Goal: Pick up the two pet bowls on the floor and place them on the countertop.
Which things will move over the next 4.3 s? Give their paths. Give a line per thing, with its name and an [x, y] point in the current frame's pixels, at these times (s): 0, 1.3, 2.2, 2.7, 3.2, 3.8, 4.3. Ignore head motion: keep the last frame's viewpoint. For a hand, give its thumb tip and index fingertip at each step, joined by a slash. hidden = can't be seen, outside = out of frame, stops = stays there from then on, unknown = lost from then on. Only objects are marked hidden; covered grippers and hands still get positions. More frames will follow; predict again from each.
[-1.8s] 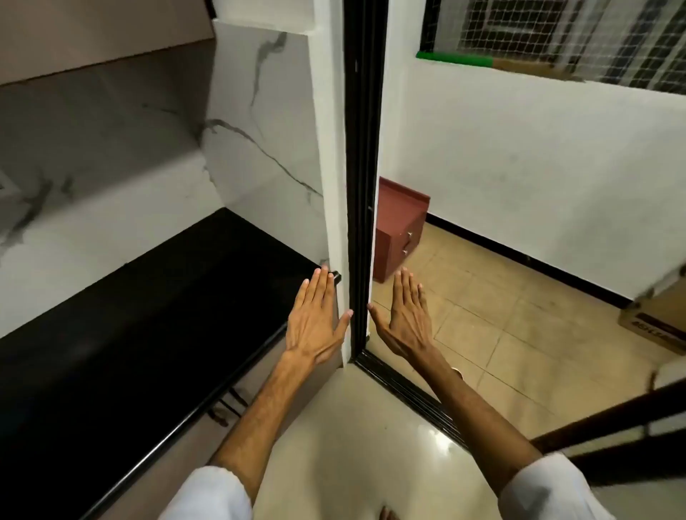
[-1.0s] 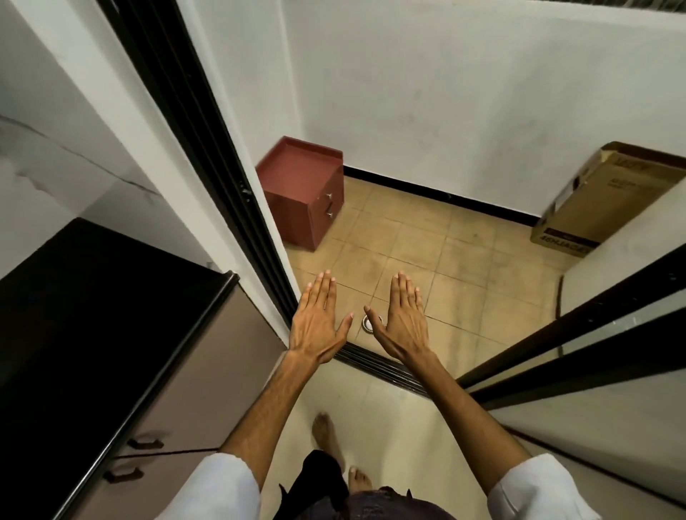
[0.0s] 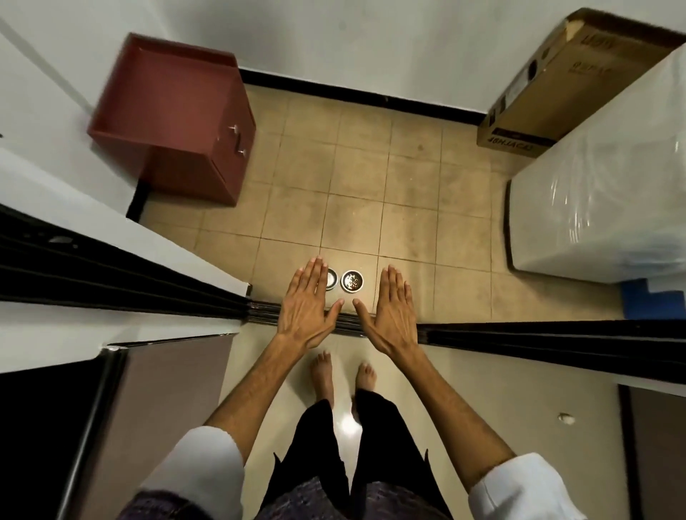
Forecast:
empty steel pet bowl: [329, 280] [329, 280] [329, 280] [326, 278] [326, 278] [322, 280] [315, 283]
left hand: [341, 296]/[321, 260] [331, 288]/[321, 269] [323, 285]/[315, 284] [322, 289]/[324, 291] [323, 288]/[324, 288] [317, 291]/[318, 292] [310, 296]/[311, 297]
right hand: [359, 299]/[389, 268] [353, 288]/[367, 272] [362, 285]/[367, 281] [360, 285]/[360, 287] [361, 285]/[360, 287] stops

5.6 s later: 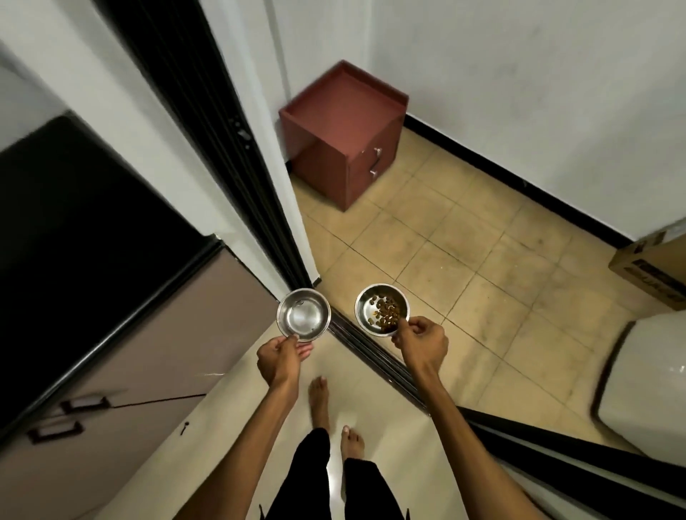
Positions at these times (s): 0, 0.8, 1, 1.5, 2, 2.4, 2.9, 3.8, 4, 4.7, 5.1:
empty steel pet bowl: [303, 315] [156, 383] [85, 413] outside outside outside outside outside stops
steel pet bowl with kibble: [383, 310] [238, 337] [177, 350] [19, 384] outside outside outside outside outside outside outside
left hand: [295, 339]/[299, 341] [151, 419]/[159, 419] [80, 453]/[87, 453] outside outside outside outside outside outside outside outside
right hand: [403, 322]/[398, 326] [260, 343]/[256, 353] [194, 356]/[196, 363] [37, 392]/[21, 404] outside outside outside outside outside outside outside

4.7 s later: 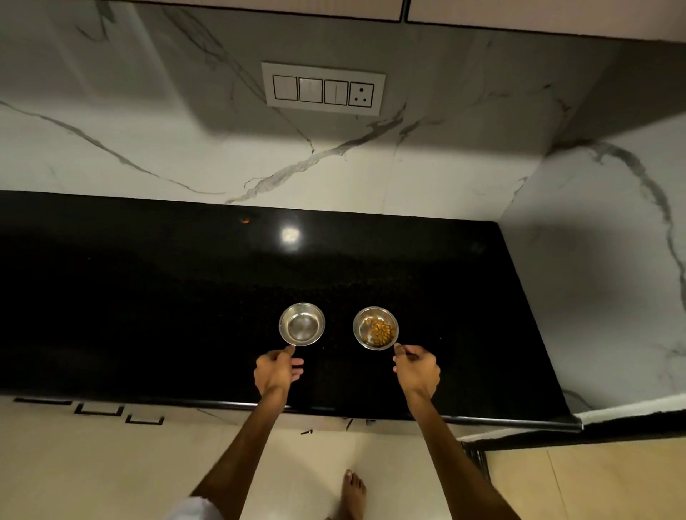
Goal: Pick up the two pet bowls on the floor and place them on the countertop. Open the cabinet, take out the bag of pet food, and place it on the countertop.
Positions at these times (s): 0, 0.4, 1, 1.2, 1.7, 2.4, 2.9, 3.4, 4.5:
beige cabinet door with white inside: [549, 15] [549, 15] [549, 15] [549, 15] [549, 15] [549, 15] outside outside outside
left hand: [291, 347]/[294, 354] [299, 354]/[303, 359] [320, 338]/[326, 340] [332, 319]/[337, 322] [367, 237]/[375, 245] [412, 79]/[419, 90] [448, 10]/[441, 22] [452, 3]/[447, 21] [515, 82]/[509, 86]
right hand: [398, 349]/[402, 347] [403, 358]/[403, 358] [424, 345]/[425, 346] [435, 327]/[434, 329] [474, 244]/[470, 247] [545, 63]/[530, 76] outside/[520, 28] [540, 3]/[523, 28] [623, 41]/[576, 63]

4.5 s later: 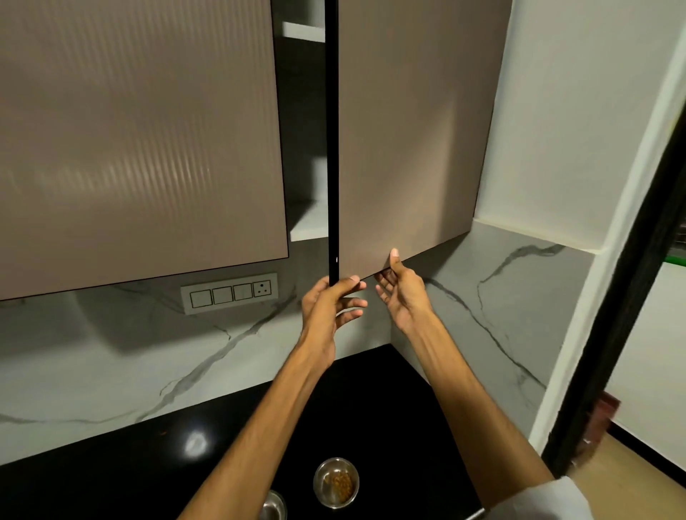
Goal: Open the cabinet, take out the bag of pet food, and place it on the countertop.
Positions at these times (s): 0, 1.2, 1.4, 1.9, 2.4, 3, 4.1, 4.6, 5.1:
beige cabinet door with white inside: [416, 123] [505, 149] [531, 148] [577, 137] [622, 125] [629, 118] [627, 127] stops
left hand: [355, 279]/[354, 279] [472, 308]/[477, 303] [509, 318]/[506, 308] [592, 331]/[566, 314] [666, 325]/[620, 312] outside/[663, 307] outside/[681, 298] [619, 292]/[619, 287] [498, 268]/[498, 264]
right hand: [388, 252]/[377, 260] [476, 279]/[458, 282] [492, 287]/[475, 280] [626, 285]/[595, 282] outside outside outside outside [545, 255]/[548, 245]

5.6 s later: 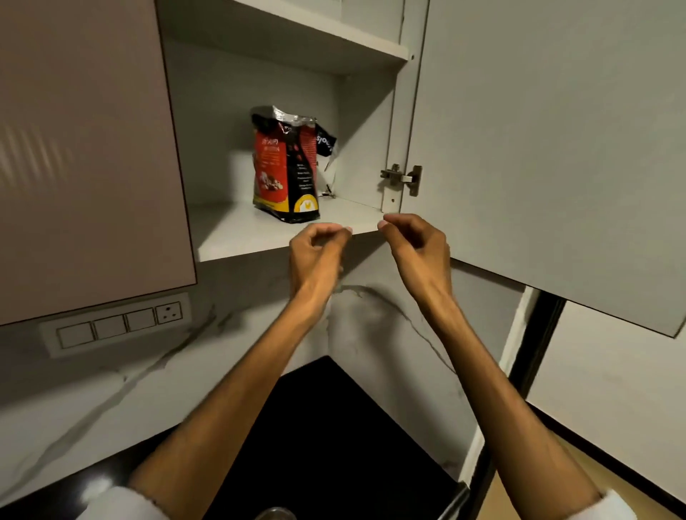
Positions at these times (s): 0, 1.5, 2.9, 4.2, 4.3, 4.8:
red and black pet food bag: [287, 166] [289, 172] [338, 188] [381, 298] [381, 308] [381, 350]
left hand: [346, 231]/[344, 229] [270, 150]/[284, 173] [319, 162]/[334, 185] [357, 284]/[365, 304] [357, 295]/[364, 311] [357, 345]/[366, 362]
right hand: [383, 221]/[383, 215] [309, 156]/[299, 175] [369, 166]/[358, 189] [411, 284]/[405, 300] [411, 294]/[406, 311] [408, 338]/[403, 355]

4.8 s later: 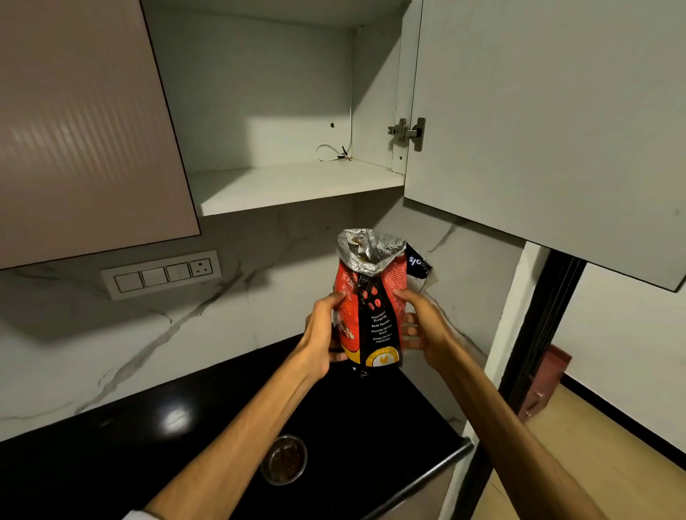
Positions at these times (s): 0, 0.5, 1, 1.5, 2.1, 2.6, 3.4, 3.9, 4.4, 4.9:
red and black pet food bag: [370, 301] [365, 336] [356, 359] [348, 376] [344, 390] [342, 394] stops
left hand: [341, 294]/[351, 310] [339, 332]/[349, 344] [336, 361]/[343, 358] [337, 390]/[336, 378] [337, 413]/[327, 398] [334, 415]/[326, 401] [334, 415]/[324, 403] [338, 421]/[329, 406] [339, 426]/[329, 408] [336, 411]/[330, 395]
right hand: [395, 291]/[390, 306] [387, 327]/[379, 336] [374, 354]/[369, 361] [365, 370]/[360, 370] [363, 387]/[358, 386] [364, 390]/[355, 389] [374, 396]/[368, 390] [382, 400]/[376, 394] [389, 399]/[376, 396] [391, 382]/[380, 379]

